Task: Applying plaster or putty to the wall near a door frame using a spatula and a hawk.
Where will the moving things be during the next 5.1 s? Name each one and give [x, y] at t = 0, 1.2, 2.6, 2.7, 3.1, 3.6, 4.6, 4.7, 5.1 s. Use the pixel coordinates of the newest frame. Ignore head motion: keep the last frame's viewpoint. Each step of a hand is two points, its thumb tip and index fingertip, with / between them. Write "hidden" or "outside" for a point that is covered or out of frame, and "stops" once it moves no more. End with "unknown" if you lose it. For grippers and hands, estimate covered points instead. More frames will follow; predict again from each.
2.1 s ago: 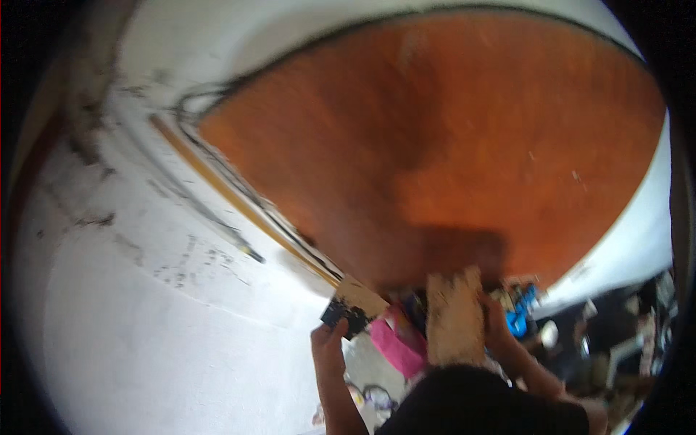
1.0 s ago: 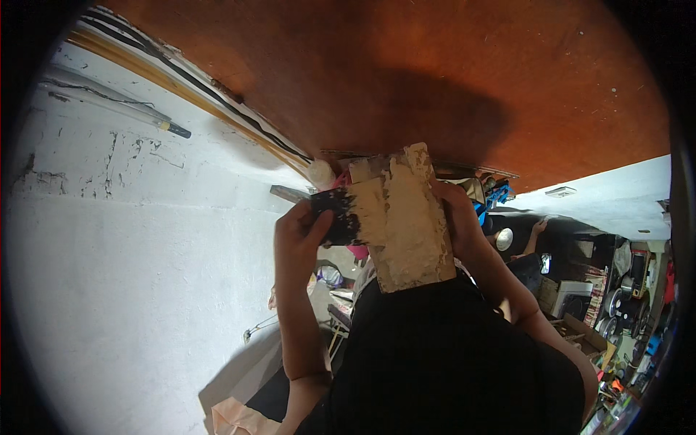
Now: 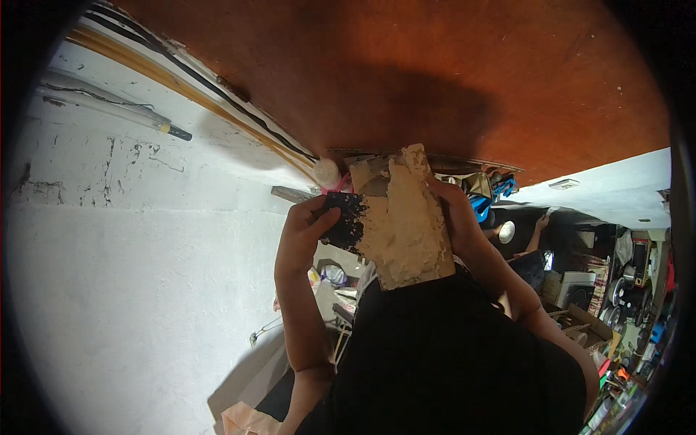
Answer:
rectangular plaster-covered hawk: [405, 220] [427, 208] [444, 202] [444, 203] [440, 202] [442, 203] [444, 212] stops
right hand: [431, 182]/[412, 185] [462, 183]/[439, 179] [479, 176]/[457, 171] [477, 175]/[454, 171] [473, 175]/[452, 171] [474, 177]/[452, 168] [480, 188]/[458, 183] stops

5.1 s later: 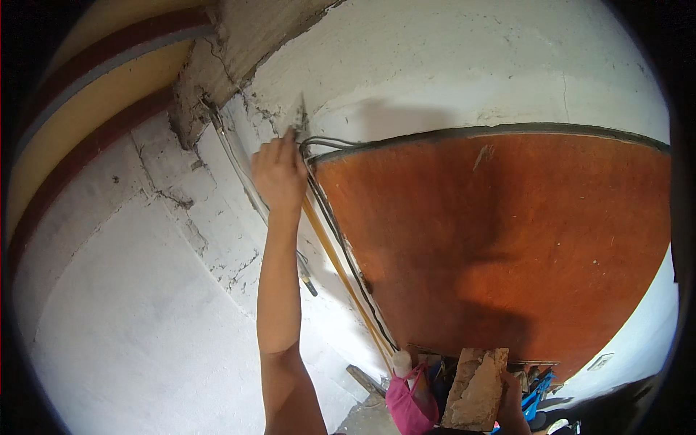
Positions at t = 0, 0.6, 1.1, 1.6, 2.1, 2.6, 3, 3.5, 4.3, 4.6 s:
wide dark blue putty scraper: [297, 120] [282, 125] [408, 322] [423, 372] [362, 301] [268, 127] [274, 120] [280, 111] [288, 97] [287, 94]
left hand: [293, 151]/[292, 129] [281, 159]/[281, 142] [390, 318]/[394, 310] [409, 365]/[410, 363] [360, 312]/[355, 296] [247, 121]/[250, 118] [264, 114]/[267, 110] [268, 100]/[255, 92] [280, 88]/[275, 76] [280, 81]/[274, 70]
right hand: [507, 371]/[491, 370] [505, 371]/[490, 369] [501, 364]/[484, 366] [495, 370]/[479, 371] [498, 365]/[481, 364] [499, 366]/[483, 366] [502, 365]/[484, 365] [499, 365]/[483, 364] stops

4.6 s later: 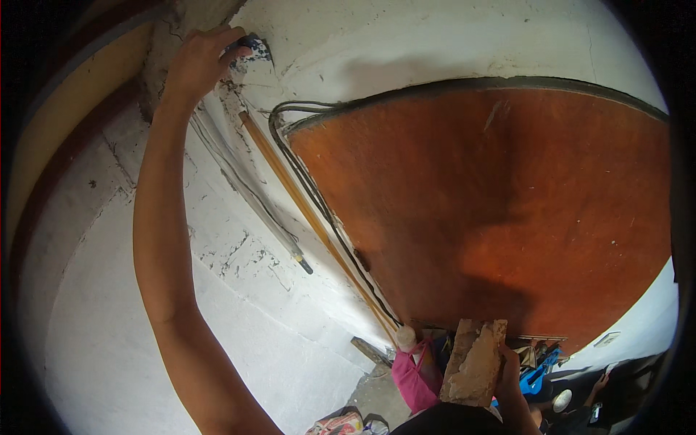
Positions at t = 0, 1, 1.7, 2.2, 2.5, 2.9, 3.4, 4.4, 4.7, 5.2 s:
wide dark blue putty scraper: [252, 60] [245, 85] [230, 60] [255, 73] [258, 73] [253, 73] [241, 56] [221, 47] [224, 44] [227, 117]
left hand: [242, 47]/[235, 36] [219, 73]/[221, 62] [212, 60]/[208, 51] [227, 59]/[222, 48] [230, 64]/[221, 53] [226, 63]/[218, 53] [227, 57]/[222, 40] [199, 43]/[193, 33] [202, 49]/[193, 39] [205, 138]/[198, 136]

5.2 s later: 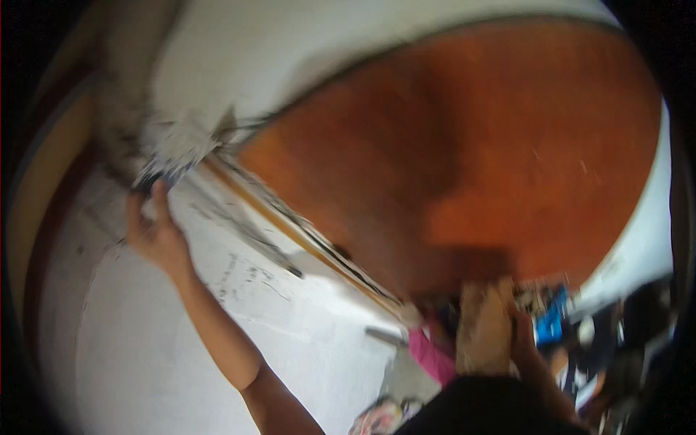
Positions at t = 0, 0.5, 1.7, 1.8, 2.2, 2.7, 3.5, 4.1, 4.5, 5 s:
wide dark blue putty scraper: [174, 158] [446, 322] [453, 313] [453, 311] [450, 300] [449, 297] [161, 140] [164, 119] [158, 117] [174, 111]
left hand: [160, 182]/[154, 182] [430, 330]/[440, 325] [441, 334]/[456, 323] [441, 332]/[454, 323] [436, 315]/[443, 310] [435, 310]/[437, 309] [145, 150]/[138, 151] [144, 124]/[140, 116] [136, 114]/[136, 102] [150, 105]/[154, 94]

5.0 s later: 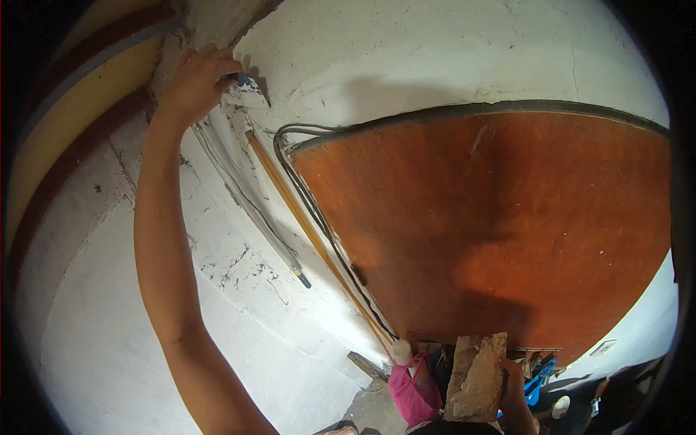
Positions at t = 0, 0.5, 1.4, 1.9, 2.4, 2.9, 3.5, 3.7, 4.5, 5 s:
wide dark blue putty scraper: [245, 90] [239, 72] [256, 74] [248, 57] [254, 65] [234, 62] [221, 65] [232, 73] [225, 75] [220, 71]
rectangular plaster-covered hawk: [476, 377] [472, 380] [470, 380] [459, 383] [462, 381] [469, 378] [463, 378] [468, 380] stops
left hand: [224, 76]/[230, 67] [224, 60]/[232, 48] [237, 73]/[232, 55] [227, 54]/[219, 42] [230, 63]/[222, 53] [214, 66]/[206, 53] [201, 64]/[195, 53] [209, 74]/[204, 65] [208, 76]/[203, 65] [197, 75]/[192, 64]
right hand: [504, 360]/[488, 358] [502, 363]/[490, 359] [499, 361]/[482, 359] [490, 362]/[474, 359] [489, 361]/[473, 359] [497, 360]/[482, 357] [484, 363]/[471, 360] [494, 363]/[481, 359] [498, 359]/[483, 355] [497, 357]/[482, 353]

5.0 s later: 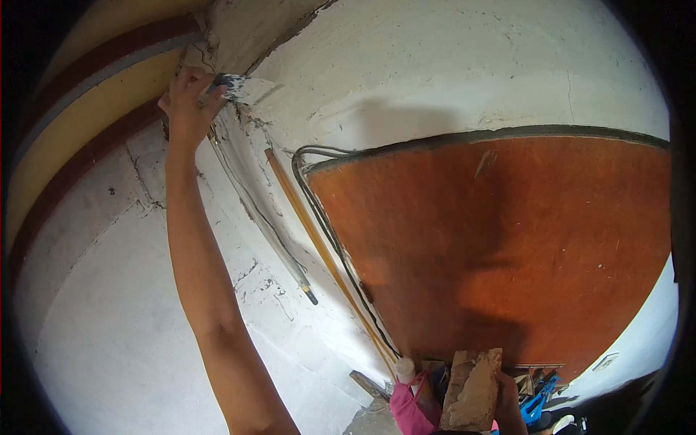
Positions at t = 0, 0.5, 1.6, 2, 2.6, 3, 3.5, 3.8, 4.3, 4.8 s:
wide dark blue putty scraper: [242, 89] [240, 106] [240, 96] [240, 106] [236, 109] [224, 126] [244, 114] stops
rectangular plaster-covered hawk: [472, 390] [478, 388] [477, 387] [476, 386] [475, 384] [481, 388] [484, 392] [485, 393] [489, 394] [492, 393]
left hand: [221, 91]/[216, 80] [221, 109]/[218, 100] [218, 95]/[219, 86] [215, 101]/[216, 93] [209, 107]/[213, 98] [195, 128]/[192, 123] [214, 121]/[214, 115] stops
right hand: [499, 372]/[484, 369] [507, 367]/[493, 363] [505, 375]/[495, 365] [505, 371]/[493, 363] [505, 370]/[493, 362] [512, 372]/[498, 367] [515, 376]/[501, 371] [516, 377]/[502, 372] [520, 379]/[506, 375] [523, 379]/[509, 374]

